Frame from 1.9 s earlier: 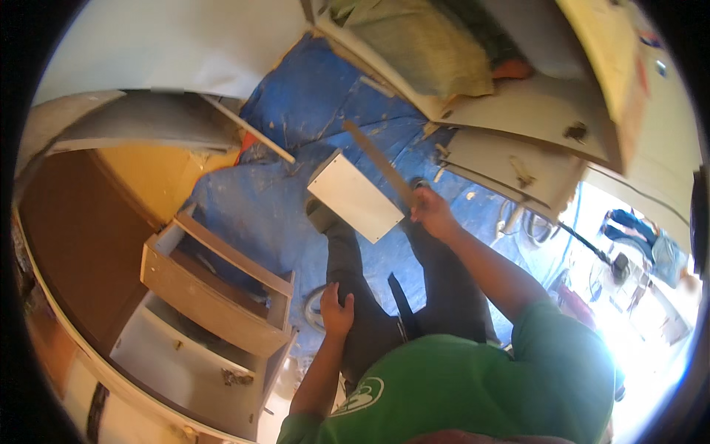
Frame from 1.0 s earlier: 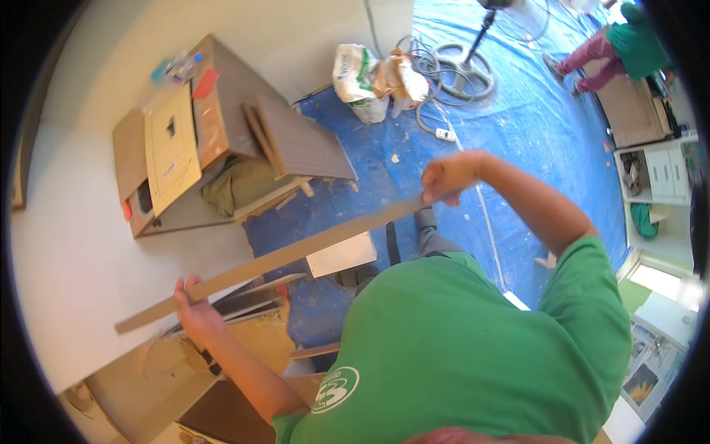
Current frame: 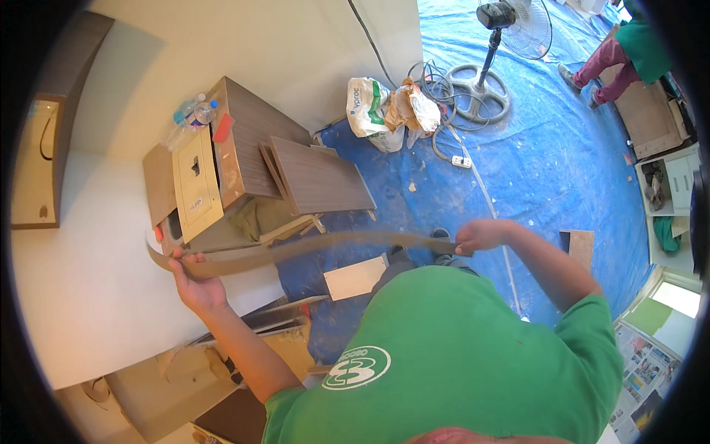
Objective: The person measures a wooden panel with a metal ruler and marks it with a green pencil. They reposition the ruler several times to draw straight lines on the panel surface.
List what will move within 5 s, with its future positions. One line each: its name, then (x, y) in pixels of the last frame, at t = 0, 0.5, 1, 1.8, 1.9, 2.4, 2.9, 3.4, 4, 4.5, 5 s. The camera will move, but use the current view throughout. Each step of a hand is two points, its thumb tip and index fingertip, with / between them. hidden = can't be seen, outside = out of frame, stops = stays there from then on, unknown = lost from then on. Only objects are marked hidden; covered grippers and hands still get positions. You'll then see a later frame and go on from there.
long narrow brown laminate strip: (322, 241) (344, 236) (474, 143) (572, 37) (568, 27) (569, 4) outside outside outside outside outside
left hand: (169, 264)/(176, 251) (190, 189)/(207, 183) (432, 36)/(466, 48) outside outside outside outside outside outside outside outside
right hand: (459, 254)/(463, 251) (493, 297)/(490, 291) (532, 244)/(528, 251) (607, 140)/(604, 148) (610, 131)/(609, 139) (618, 78)/(618, 83) (601, 44)/(598, 45) (564, 2)/(566, 7) outside outside outside

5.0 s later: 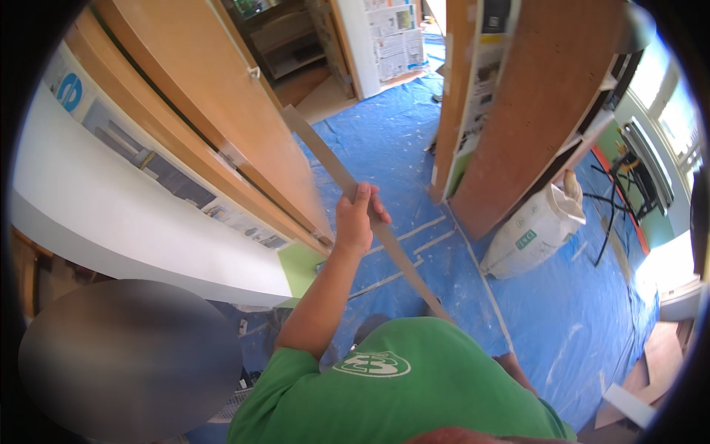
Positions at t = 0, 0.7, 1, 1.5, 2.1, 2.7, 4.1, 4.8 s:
long narrow brown laminate strip: (383, 233) (339, 102) (329, 79) (336, 67) (383, 38) (390, 32) (381, 36) (374, 40)
left hand: (358, 181)/(371, 191) (320, 83)/(329, 84) (299, 55)/(303, 56) (284, 48)/(287, 50) (345, 40)/(355, 48) (377, 48)/(379, 57) outside outside
right hand: (490, 354)/(493, 361) (366, 130)/(371, 139) (364, 107)/(369, 114) (362, 79)/(365, 85) (383, 45)/(380, 53) (378, 38)/(373, 44) (359, 117)/(354, 128) (366, 131)/(362, 139)

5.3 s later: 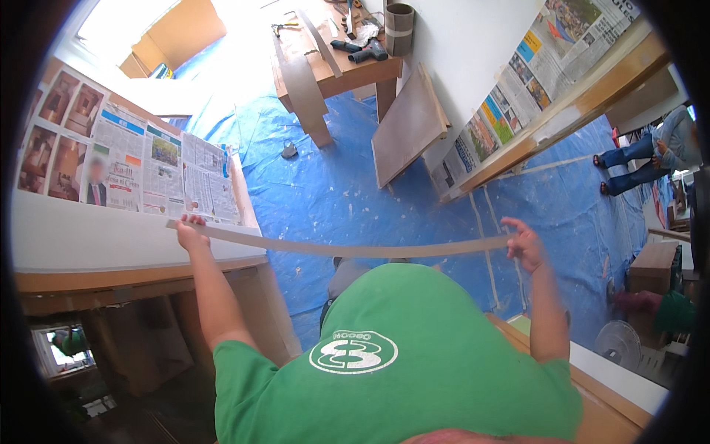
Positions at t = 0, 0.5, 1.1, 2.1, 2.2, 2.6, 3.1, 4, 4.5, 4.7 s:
long narrow brown laminate strip: (349, 251) (404, 229) (389, 177) (423, 140) (426, 139) (448, 136) (449, 136) (452, 140) (418, 156) (376, 175)
left hand: (176, 219)/(184, 214) (272, 277)/(274, 281) (293, 292)/(294, 294) (295, 318)/(297, 319) (294, 312)/(295, 314) (291, 302)/(292, 304) (286, 302)/(290, 305) (280, 293)/(281, 295) (349, 222)/(343, 195) (370, 206)/(366, 189)
right hand: (509, 241)/(504, 230) (511, 173)/(508, 176) (430, 150)/(430, 150) (466, 102)/(467, 103) (464, 105)/(464, 104) (479, 121)/(479, 120) (477, 117)/(475, 117) (480, 125)/(477, 125) (421, 146)/(416, 145) (393, 147)/(387, 145)

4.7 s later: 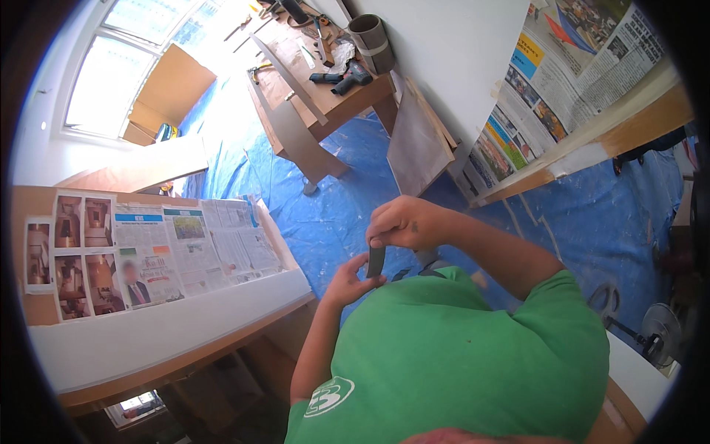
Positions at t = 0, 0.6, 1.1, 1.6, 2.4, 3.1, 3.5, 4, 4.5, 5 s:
long narrow brown laminate strip: (376, 259) (308, 314) (280, 299) (256, 262) (249, 244) (248, 228) (246, 206) (243, 176) (268, 170) (287, 191)
dusty grey-brown wooden panel: (417, 144) (421, 146) (410, 151) (392, 156) (391, 161) (385, 156) (374, 143) (369, 146) (409, 223) (445, 271)
left hand: (382, 278)/(376, 257) (321, 325)/(320, 327) (295, 312)/(296, 314) (270, 273)/(270, 275) (263, 252)/(262, 258) (259, 241)/(259, 244) (279, 200)/(279, 203) (287, 181)/(286, 185) (283, 187)/(283, 188) (291, 174)/(293, 175)
right hand: (378, 249)/(373, 246) (444, 134)/(457, 128) (430, 155)/(440, 149) (396, 169)/(406, 164) (391, 179)/(401, 174) (382, 176)/(392, 170) (371, 160)/(377, 157) (372, 179)/(375, 176) (409, 249)/(417, 241) (436, 297)/(446, 295)

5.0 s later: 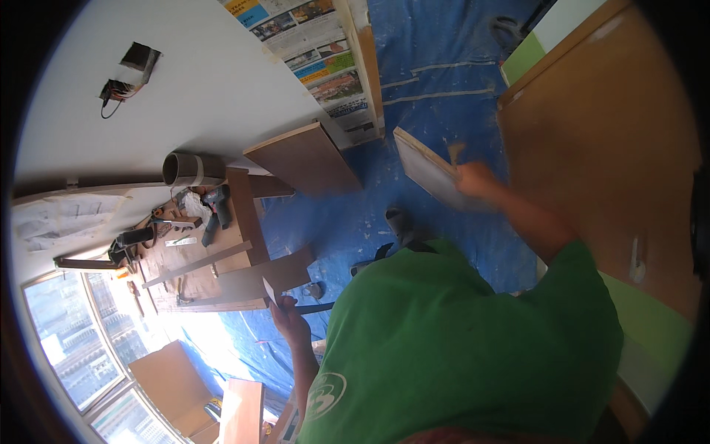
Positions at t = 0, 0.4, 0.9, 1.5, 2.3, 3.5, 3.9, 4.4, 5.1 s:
long narrow brown laminate strip: (302, 309) (293, 312) (289, 303) (316, 163) (323, 165) (333, 211) (338, 202) (335, 203) (330, 183)
dusty grey-brown wooden panel: (435, 175) (440, 170) (442, 172) (449, 176) (436, 174) (304, 156) (287, 157) (282, 156) (286, 148)
brown wood-grain panel with hinges: (305, 161) (305, 161) (305, 161) (289, 155) (278, 178) (292, 217) (294, 216) (291, 214) (288, 202)
left hand: (285, 298)/(287, 296) (271, 292)/(277, 294) (265, 270)/(261, 277) (295, 179)/(297, 173) (303, 179)/(301, 176) (325, 230)/(320, 225) (327, 229)/(322, 222) (323, 227)/(321, 223) (319, 209)/(314, 201)
right hand: (458, 187)/(459, 177) (463, 188)/(465, 177) (469, 195)/(472, 184) (479, 189)/(489, 182) (470, 197)/(478, 192) (329, 140)/(327, 140) (305, 141)/(303, 138) (298, 143)/(302, 131) (364, 137)/(363, 128)

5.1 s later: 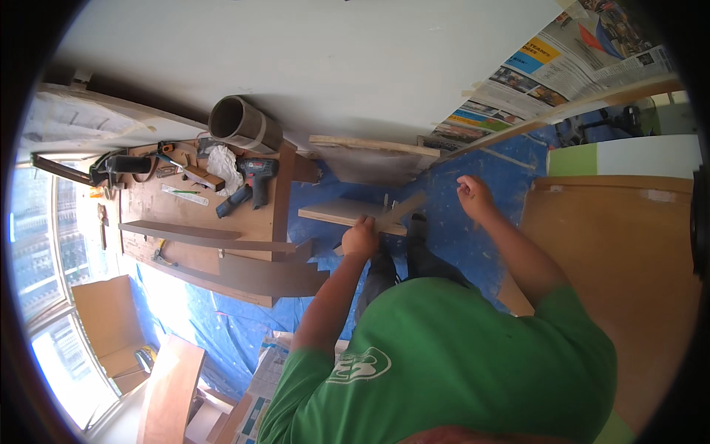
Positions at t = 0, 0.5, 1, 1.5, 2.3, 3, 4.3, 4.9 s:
long narrow brown laminate strip: (397, 212) (398, 185) (397, 185) (389, 199) (360, 273) (330, 339) (327, 355) (315, 369)
brown wood-grain panel with hinges: (351, 214) (352, 185) (355, 177) (354, 194) (342, 206) (328, 208) (292, 191) (303, 192)
left hand: (377, 233)/(373, 221) (375, 197)/(377, 189) (373, 194)/(377, 177) (367, 209)/(371, 193) (347, 282)/(338, 270) (332, 353)/(325, 350) (337, 360)/(335, 360) (320, 362)/(318, 362)
right hand: (457, 190)/(459, 180) (437, 227)/(437, 218) (405, 205)/(409, 183) (402, 211)/(406, 199) (357, 217)/(364, 205) (332, 203)/(338, 200) (296, 191)/(315, 191) (290, 199)/(302, 203)

